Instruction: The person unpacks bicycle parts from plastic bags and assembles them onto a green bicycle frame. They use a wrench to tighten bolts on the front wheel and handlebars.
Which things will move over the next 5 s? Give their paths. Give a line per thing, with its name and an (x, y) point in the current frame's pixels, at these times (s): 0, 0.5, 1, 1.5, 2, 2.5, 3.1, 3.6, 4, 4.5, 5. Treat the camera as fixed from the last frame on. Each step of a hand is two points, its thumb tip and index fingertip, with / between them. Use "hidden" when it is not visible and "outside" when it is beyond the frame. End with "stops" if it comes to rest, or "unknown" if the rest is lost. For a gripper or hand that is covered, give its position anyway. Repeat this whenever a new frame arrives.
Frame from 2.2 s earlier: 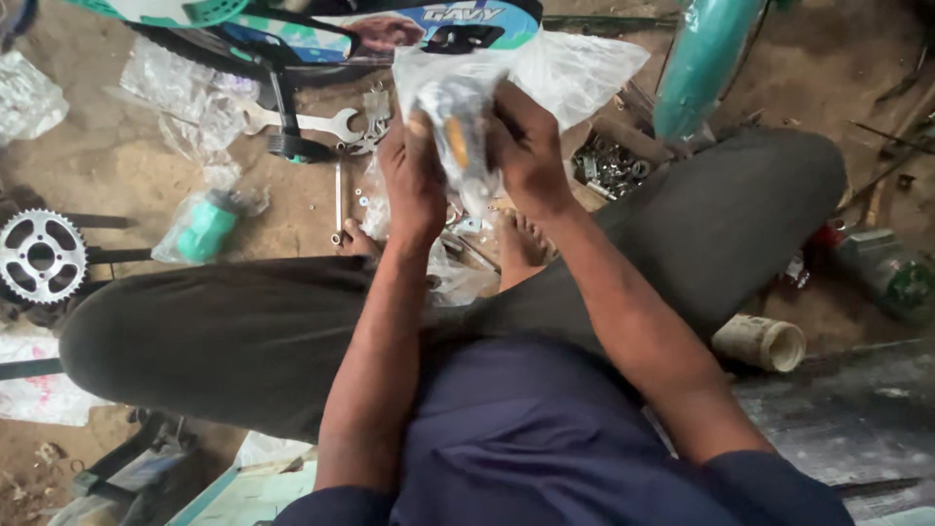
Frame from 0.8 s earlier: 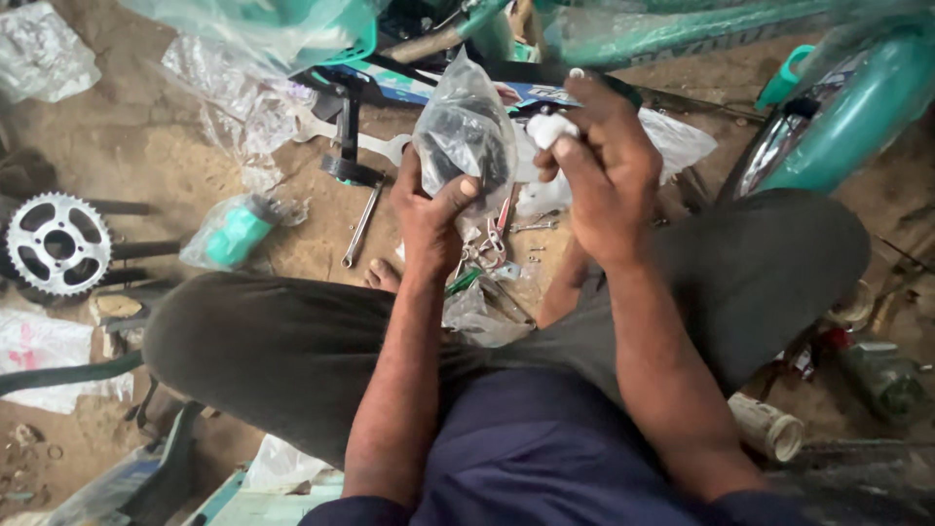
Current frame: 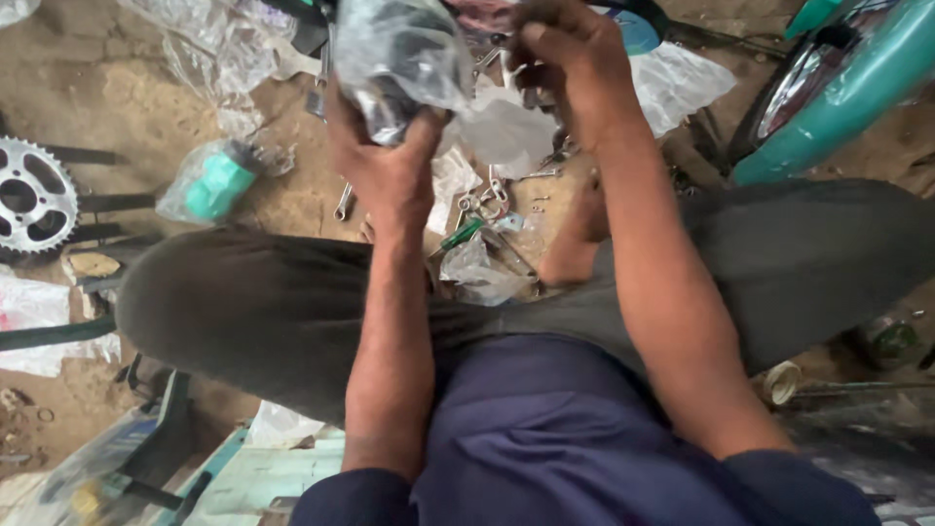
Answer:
clear plastic bag of pedals: (402, 61) (362, 63) (350, 78) (364, 37) (372, 32) (447, 73) (415, 77) (440, 102) (478, 93) (499, 102) (543, 125)
thin white plastic bag: (505, 131) (505, 131) (505, 131) (505, 131) (505, 131) (415, 17) (465, 202) (461, 250) (462, 263) (464, 237) (500, 182)
green-handled screwdriver: (460, 235) (460, 235) (453, 234) (513, 244) (495, 203) hidden hidden (552, 188) stops
left hand: (431, 111)/(373, 62) (395, 101)/(345, 74) (377, 107)/(340, 87) (397, 79)/(356, 47) (408, 82)/(364, 42) (464, 117)/(408, 55) (419, 139)/(415, 81) (410, 129)/(451, 101) (452, 134)/(486, 114) (460, 135)/(484, 114) (502, 152)/(505, 145)
right hand: (542, 53)/(530, 43) (459, 232)/(446, 214) (475, 227)/(478, 222) (584, 205)/(590, 165) (549, 186)/(551, 148) (484, 148)/(483, 136) (547, 101)/(537, 87) (558, 36)/(544, 48) outside/(629, 14) (538, 157)/(548, 96) (566, 102)/(569, 90)

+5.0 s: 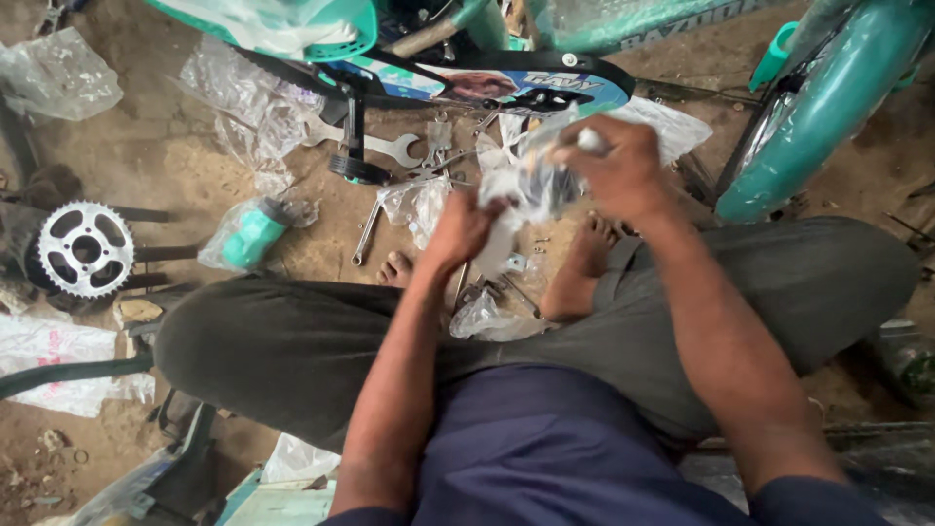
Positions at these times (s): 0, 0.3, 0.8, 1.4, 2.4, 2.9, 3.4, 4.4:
clear plastic bag of pedals: (544, 172) (528, 282) (449, 312) (500, 134) (475, 189) (502, 291) (538, 297) (510, 174)
thin white plastic bag: (500, 212) (486, 240) (435, 258) (455, 192) (621, 218) (449, 258) (495, 252) (464, 178)
left hand: (509, 197)/(512, 191) (479, 193)/(477, 182) (435, 178)/(423, 168) (414, 233)/(396, 208) (418, 180)/(417, 168) (433, 132)/(414, 161) (484, 156)/(478, 163) (457, 127)/(460, 130)
right hand: (561, 151)/(564, 142) (596, 257)/(591, 251) (611, 198)/(593, 188) (635, 245)/(632, 235) (864, 95)/(793, 156) (630, 129)/(635, 158) (626, 187)/(618, 204) (587, 180)/(592, 183)

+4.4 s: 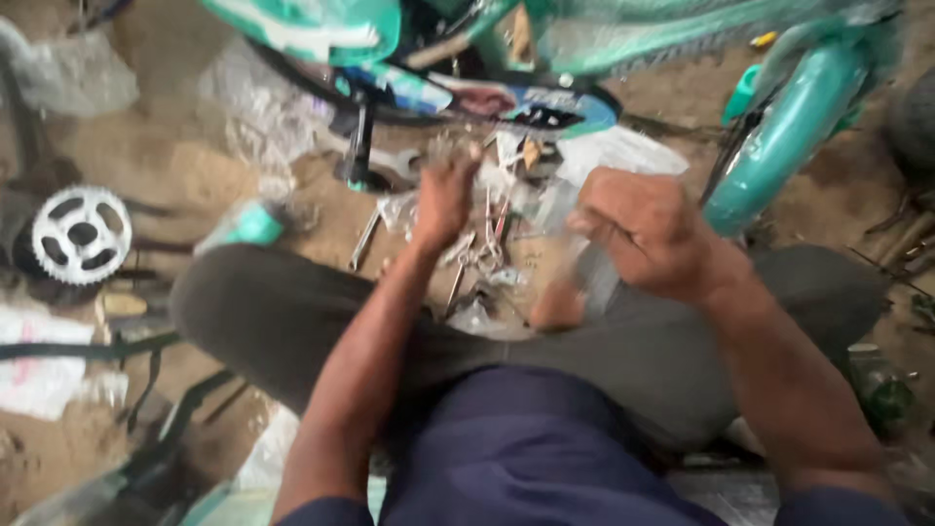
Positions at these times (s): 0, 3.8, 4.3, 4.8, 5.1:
clear plastic bag of pedals: (523, 197) hidden (381, 104) (386, 123) (390, 113)
right hand: (597, 199)/(600, 202) (386, 14)/(387, 2) (385, 5)/(398, 19) (385, 4)/(418, 27) (390, 12)/(412, 9)

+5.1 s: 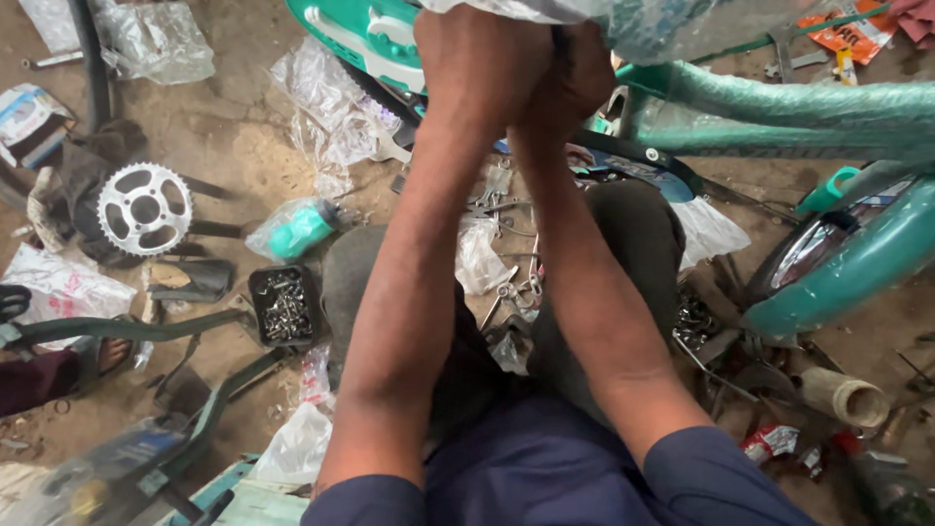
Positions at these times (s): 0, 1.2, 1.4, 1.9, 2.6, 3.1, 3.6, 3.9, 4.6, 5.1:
clear plastic bag of pedals: (492, 127) (538, 86) (528, 74) (534, 110) (536, 106) (545, 119) (542, 117) (552, 93) (546, 108) (548, 116)
left hand: (533, 9)/(524, 22) (498, 43)/(496, 21) (511, 41)/(499, 34) (529, 45)/(531, 34) (527, 44)/(515, 38) (539, 74)/(551, 67) (532, 64)/(543, 59) (528, 29)/(518, 34) (542, 64)/(530, 71) (523, 45)/(523, 19)
right hand: (521, 30)/(543, 30) (572, 35)/(557, 29) (543, 141)/(523, 129) (540, 1)/outside (562, 15)/(552, 9) (588, 70)/(582, 58) (584, 69)/(577, 58) (643, 11)/(656, 7) (572, 51)/(575, 48) (560, 63)/(548, 59)

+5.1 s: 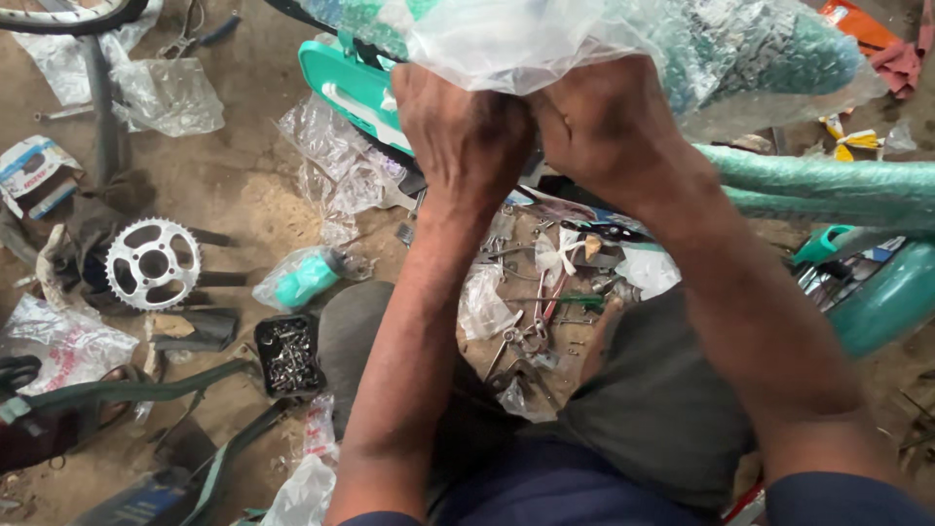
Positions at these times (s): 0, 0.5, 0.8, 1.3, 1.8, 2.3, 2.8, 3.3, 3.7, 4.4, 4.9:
clear plastic bag of pedals: (533, 135) (537, 142) (539, 141) (537, 132) (531, 136) (525, 141) (543, 119) (565, 116) (559, 69) (526, 82) (362, 25)
thin white plastic bag: hidden hidden hidden (529, 65) (525, 77) (538, 75) (551, 72) hidden hidden hidden hidden
green children's bicycle: (723, 190) (723, 190) (723, 190) (723, 190) (723, 190) (723, 190) (723, 190) (723, 190) (723, 190) (683, 118) (598, 27)
left hand: (507, 73)/(506, 50) (510, 75)/(509, 67) (510, 69)/(511, 63) (530, 69)/(533, 80) (517, 70)/(525, 79) (509, 79)/(522, 67) (491, 38)/(485, 40) (522, 46)/(515, 8) outside (492, 15)/(487, 10) outside
right hand: (541, 87)/(530, 84) (555, 41)/(554, 54) (548, 48)/(548, 51) (562, 73)/(571, 60) (548, 87)/(546, 58) (547, 90)/(565, 90) (594, 83)/(618, 95) (788, 95)/(801, 76) (928, 207)/outside (871, 198)/(902, 180) (903, 51)/(924, 34)

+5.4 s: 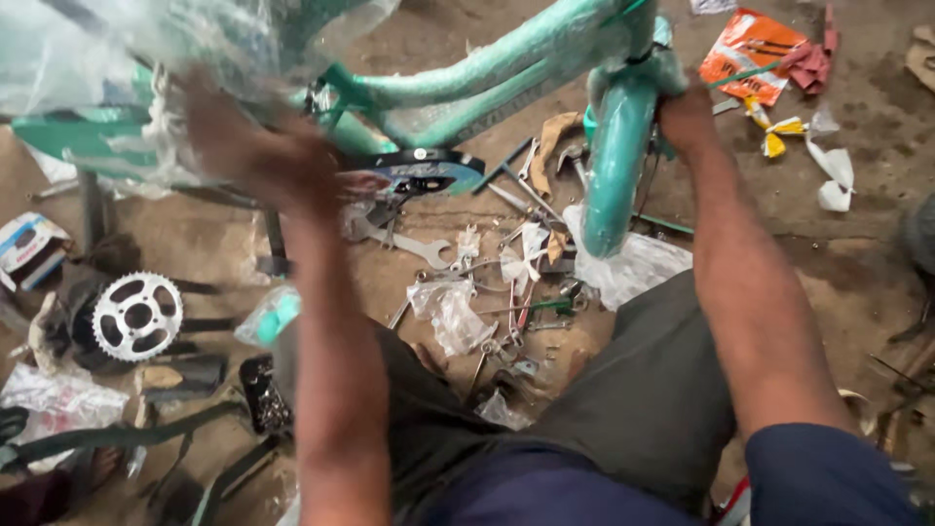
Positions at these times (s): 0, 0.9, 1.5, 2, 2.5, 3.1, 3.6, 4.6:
green children's bicycle: (431, 102) (364, 119) (360, 130) (355, 137) (320, 111) (231, 152) (193, 160) (149, 170)
left hand: (283, 89)/(235, 68) (590, 183)/(528, 160) (204, 118)/(219, 122) (232, 109)/(231, 107) (317, 104)/(267, 93) (419, 229)/(361, 192) (377, 235)/(318, 219) (395, 236)/(403, 235)
right hand: (667, 96)/(673, 82) (601, 92)/(598, 65) (579, 125)/(582, 105) (569, 145)/(569, 127) (554, 124)/(552, 98) (442, 193)/(457, 140) (440, 233)/(444, 193) (448, 124)/(456, 116)

